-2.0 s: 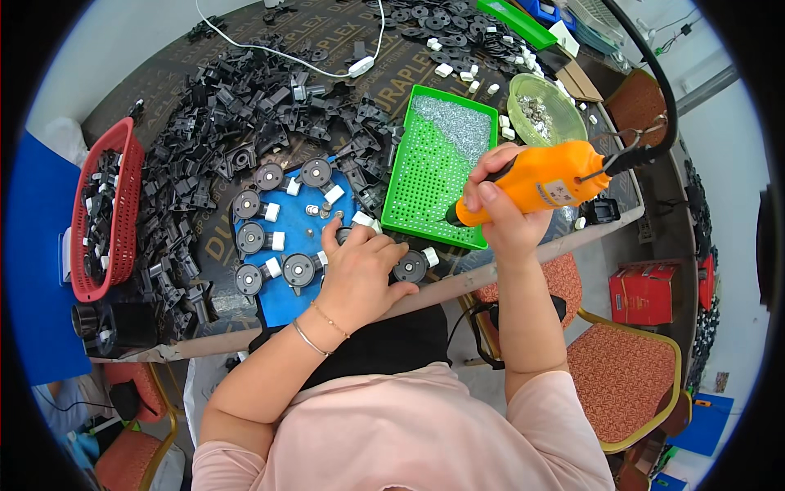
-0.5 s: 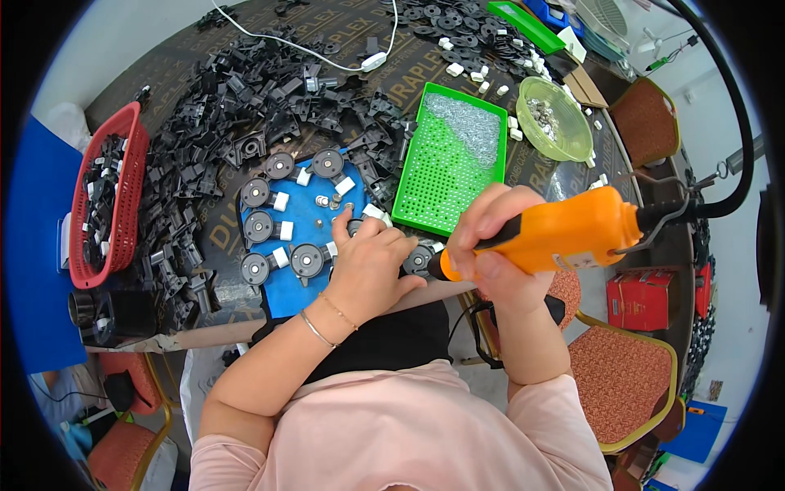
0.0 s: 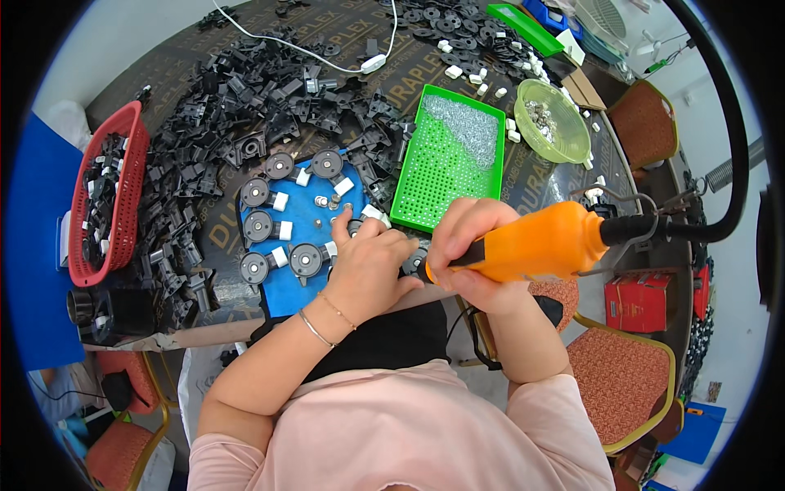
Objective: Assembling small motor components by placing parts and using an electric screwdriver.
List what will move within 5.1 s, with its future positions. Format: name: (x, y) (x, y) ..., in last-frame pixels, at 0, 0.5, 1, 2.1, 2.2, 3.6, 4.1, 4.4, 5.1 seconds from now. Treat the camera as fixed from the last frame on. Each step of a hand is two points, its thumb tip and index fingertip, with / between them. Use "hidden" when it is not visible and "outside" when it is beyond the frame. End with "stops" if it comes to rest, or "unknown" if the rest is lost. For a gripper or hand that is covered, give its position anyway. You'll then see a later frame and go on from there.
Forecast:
orange electric screwdriver: (527, 245) (580, 193) (562, 183) (554, 239) (541, 239) (571, 257) (540, 245) (531, 246) (539, 179)
round black motor assembly with white connector: (416, 261) (439, 262) (451, 261) stops
round black motor assembly with white connector: hidden (345, 276) (376, 280) (405, 263) (403, 263) (407, 266) (403, 265) (403, 264) hidden
left hand: (414, 282)/(413, 249) (428, 299)/(422, 247) (377, 300)/(368, 265) (404, 286)/(396, 256) (404, 286)/(396, 255) (406, 273)/(409, 262) (401, 288)/(404, 251) (401, 286)/(403, 251) unknown
right hand: (438, 284)/(452, 247) (563, 191)/(571, 161) (520, 181)/(533, 156) (471, 259)/(484, 222) (460, 261)/(475, 224) (519, 273)/(526, 232) (456, 261)/(473, 230) (438, 267)/(456, 236) (486, 184)/(498, 160)

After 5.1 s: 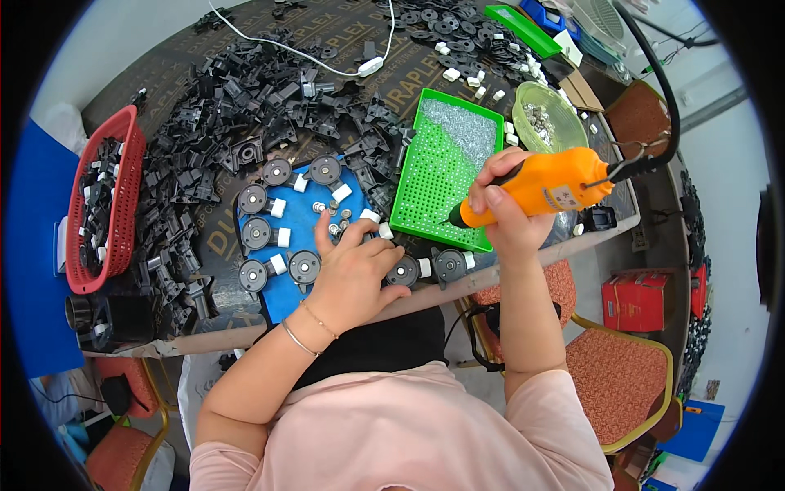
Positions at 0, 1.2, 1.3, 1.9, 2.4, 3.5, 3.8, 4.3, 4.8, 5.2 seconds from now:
orange electric screwdriver: (540, 187) (517, 265) (518, 265) (580, 190) (541, 179) (406, 227) (400, 225) (526, 167) (515, 161) (498, 242)
round black motor assembly with white connector: hidden (400, 269) (400, 269) (406, 269) (417, 260) stops
round black motor assembly with white connector: (304, 266) (304, 266) (304, 266) (304, 266) hidden (320, 282) (323, 283) (347, 282) stops
right hand: (487, 192)/(499, 167) (427, 298)/(438, 263) (425, 299)/(437, 263) (538, 211)/(545, 176) (492, 184)/(504, 162) (320, 275)/(327, 243) (317, 282)/(320, 251) (478, 175)/(487, 150) (466, 170)/(477, 149) (416, 280)/(418, 229)

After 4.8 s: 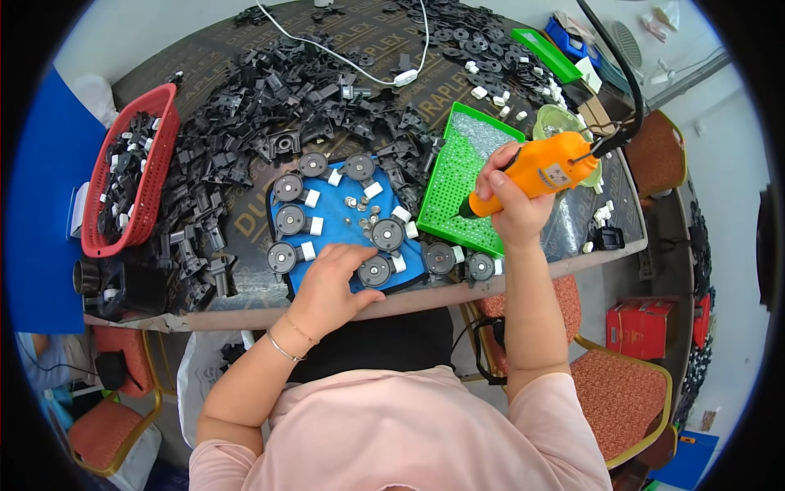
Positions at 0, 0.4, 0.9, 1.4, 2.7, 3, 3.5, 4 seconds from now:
orange electric screwdriver: (536, 172) (524, 227) (453, 231) (575, 190) (580, 205) (514, 229) (510, 223) (552, 179)
round black motor assembly with white connector: (374, 270) (374, 270) (370, 273) (340, 264) hidden hidden hidden hidden
round black motor assembly with white connector: (388, 234) (388, 234) (388, 234) (388, 234) (395, 275) stops
left hand: (377, 298)/(373, 253) (379, 297)/(376, 253) (384, 293)/(381, 256) (350, 290)/(348, 244) (392, 295)/(394, 262) stops
right hand: (493, 176)/(504, 158) (452, 257)/(455, 215) (364, 282)/(373, 252) (548, 195)/(554, 164) (541, 208)/(546, 177) (445, 254)/(456, 223) (440, 250)/(453, 221) (507, 182)/(518, 163)

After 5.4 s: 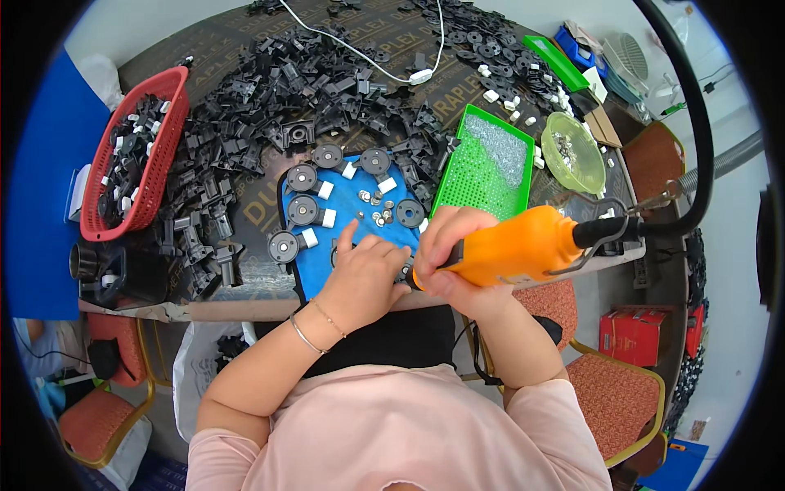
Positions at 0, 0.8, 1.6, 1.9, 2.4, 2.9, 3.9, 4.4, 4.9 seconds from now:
orange electric screwdriver: (505, 250) (588, 197) (573, 193) (569, 192) (571, 192) (553, 205) (581, 176) (545, 168) (572, 190)
round black motor assembly with white connector: (375, 161) (377, 161) (403, 239) (402, 241) (396, 240) stops
left hand: (398, 288)/(405, 254) (378, 179)/(369, 147) (399, 262)/(394, 222) (377, 262)/(400, 228) stops
right hand: (417, 286)/(433, 258) (556, 188)/(569, 173) (534, 185)/(547, 170) (529, 186)/(541, 172) (533, 186)/(545, 171) (496, 215)/(507, 185) (537, 183)/(548, 158) (500, 169)/(510, 151) (537, 199)/(537, 171)

